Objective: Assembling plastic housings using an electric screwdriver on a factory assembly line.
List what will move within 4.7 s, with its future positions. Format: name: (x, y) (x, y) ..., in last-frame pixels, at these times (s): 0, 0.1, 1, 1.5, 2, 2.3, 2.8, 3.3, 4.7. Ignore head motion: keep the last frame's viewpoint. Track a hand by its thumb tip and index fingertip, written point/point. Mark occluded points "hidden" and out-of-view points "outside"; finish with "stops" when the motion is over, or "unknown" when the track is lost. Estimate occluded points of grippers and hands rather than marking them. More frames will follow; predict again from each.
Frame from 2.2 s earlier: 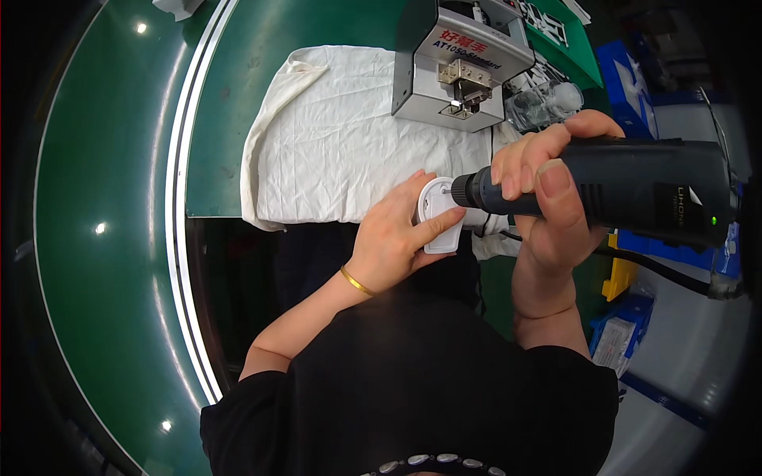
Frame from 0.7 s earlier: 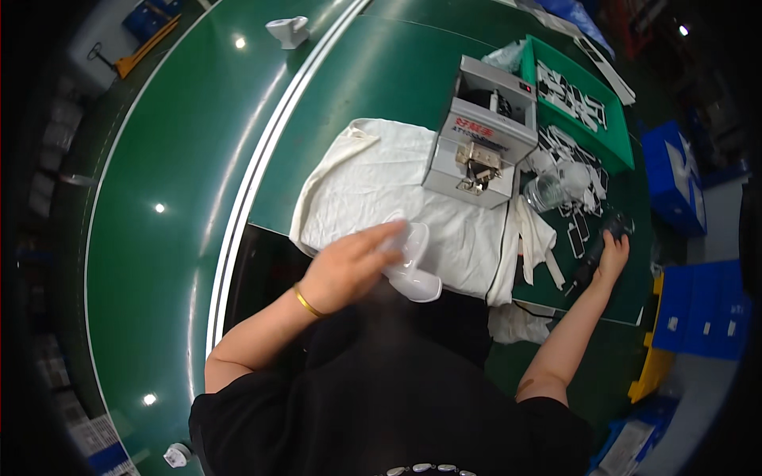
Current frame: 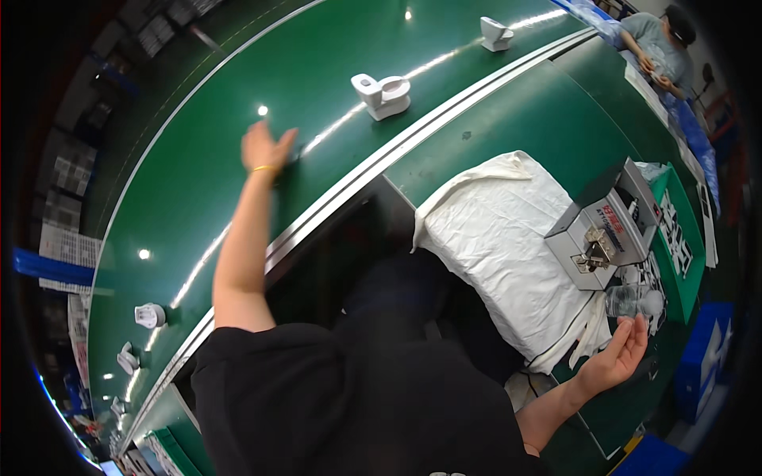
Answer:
dark electric screwdriver: hidden hidden (635, 375) (635, 375) (635, 375) (635, 375) (635, 375) (635, 375) (650, 365)
white toilet-shaped plastic housing: (150, 315) (150, 315) (386, 138) (550, 311) (535, 319) (527, 327) (511, 327) (506, 330) (505, 325)
white plastic battery cover: hidden hidden hidden hidden hidden (628, 351) (522, 339) (507, 341) hidden
left hand: (291, 135)/(263, 122) (215, 177)/(188, 172) (310, 152)/(303, 108) (527, 349)/(586, 268) (516, 353)/(564, 271) (510, 360)/(558, 279) (497, 358)/(549, 284) (513, 335)/(542, 272) (490, 346)/(528, 325)
right hand: (626, 330)/(638, 319) (620, 326)/(631, 312) (542, 308)/(561, 293) (521, 337)/(573, 323) (613, 358)/(622, 357) (626, 354)/(643, 341) (531, 344)/(550, 322) (525, 335)/(556, 302) (654, 381)/(692, 344)

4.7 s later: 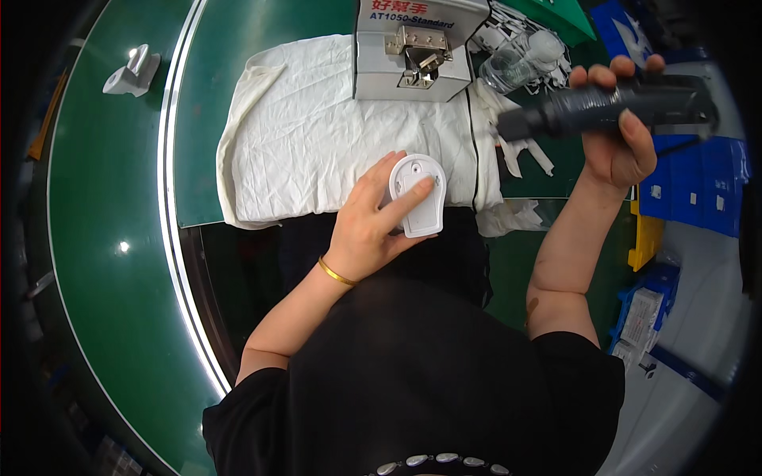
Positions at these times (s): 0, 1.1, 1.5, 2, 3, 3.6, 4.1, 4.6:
dark electric screwdriver: (607, 107) outside outside (528, 138) (515, 117) (598, 126) (596, 130) (592, 134)
small white wiping rag: (510, 143) (510, 143) (510, 143) (510, 143) (510, 143) (510, 143) (510, 143) (497, 110)
left hand: (423, 229)/(431, 181) (418, 223)/(410, 163) (421, 225)/(421, 171) (419, 226)/(429, 180) (420, 229)/(431, 178) (428, 226)/(412, 155) (429, 227)/(381, 140) (426, 225)/(388, 141)
right hand: (629, 121)/(636, 53) outside outside (523, 132)/(531, 24) (501, 111)/(506, 26) (585, 99)/(593, 101) (553, 104)/(564, 93) (487, 110)/(489, 97)

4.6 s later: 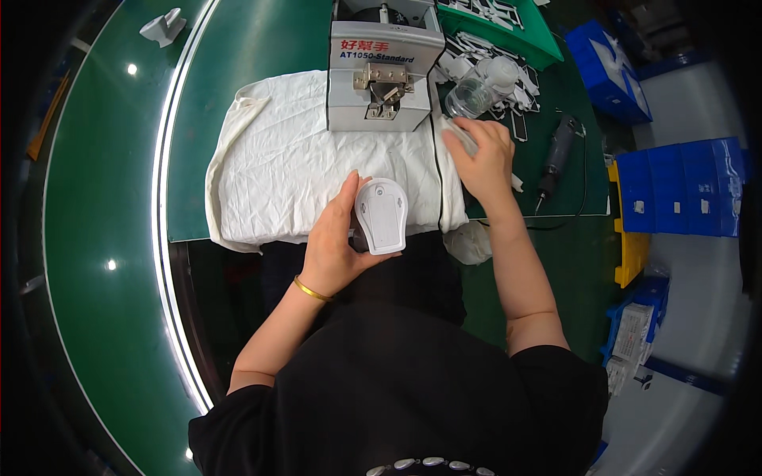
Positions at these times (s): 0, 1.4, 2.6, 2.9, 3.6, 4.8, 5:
white toilet-shaped plastic housing: (381, 215) (362, 228) (361, 214) (365, 215) (304, 194) (119, 121) (119, 121)
white toilet-shaped plastic housing: hidden hidden hidden hidden outside (199, 445) (166, 410)
small white wiping rag: (462, 138) (485, 111) (419, 242) (480, 155) (496, 153) stops
left hand: (393, 248)/(354, 171) (396, 246)/(351, 167) (396, 246)/(353, 166) (396, 249)/(343, 165) (301, 228)/(286, 167) (180, 460)/(183, 472) (156, 424)/(150, 426)
right hand: (454, 138)/(457, 126) (498, 120)/(475, 106) (439, 245)/(411, 240) (488, 162)/(476, 150) (355, 246)/(355, 188) (323, 194)/(316, 178) (322, 198)/(315, 181)

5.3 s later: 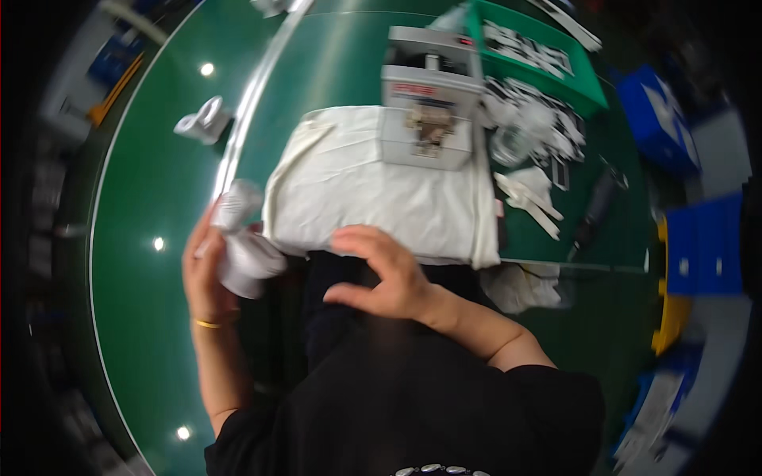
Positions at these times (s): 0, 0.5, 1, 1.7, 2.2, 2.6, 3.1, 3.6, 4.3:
white toilet-shaped plastic housing: (243, 242) (447, 286) (411, 283) (278, 394) (183, 391) (175, 388) (178, 396) (179, 399) (177, 406)
left hand: (214, 237)/(224, 205) (435, 337)/(462, 242) (422, 331)/(413, 228) (334, 365)/(263, 305) (166, 416)/(153, 378) (161, 416)/(150, 383) (164, 413)/(156, 376) stops
right hand: (335, 290)/(342, 241) (460, 275)/(454, 242) (418, 296)/(409, 236) (305, 322)/(284, 303) (290, 328)/(290, 321) (289, 289)/(273, 286) unknown

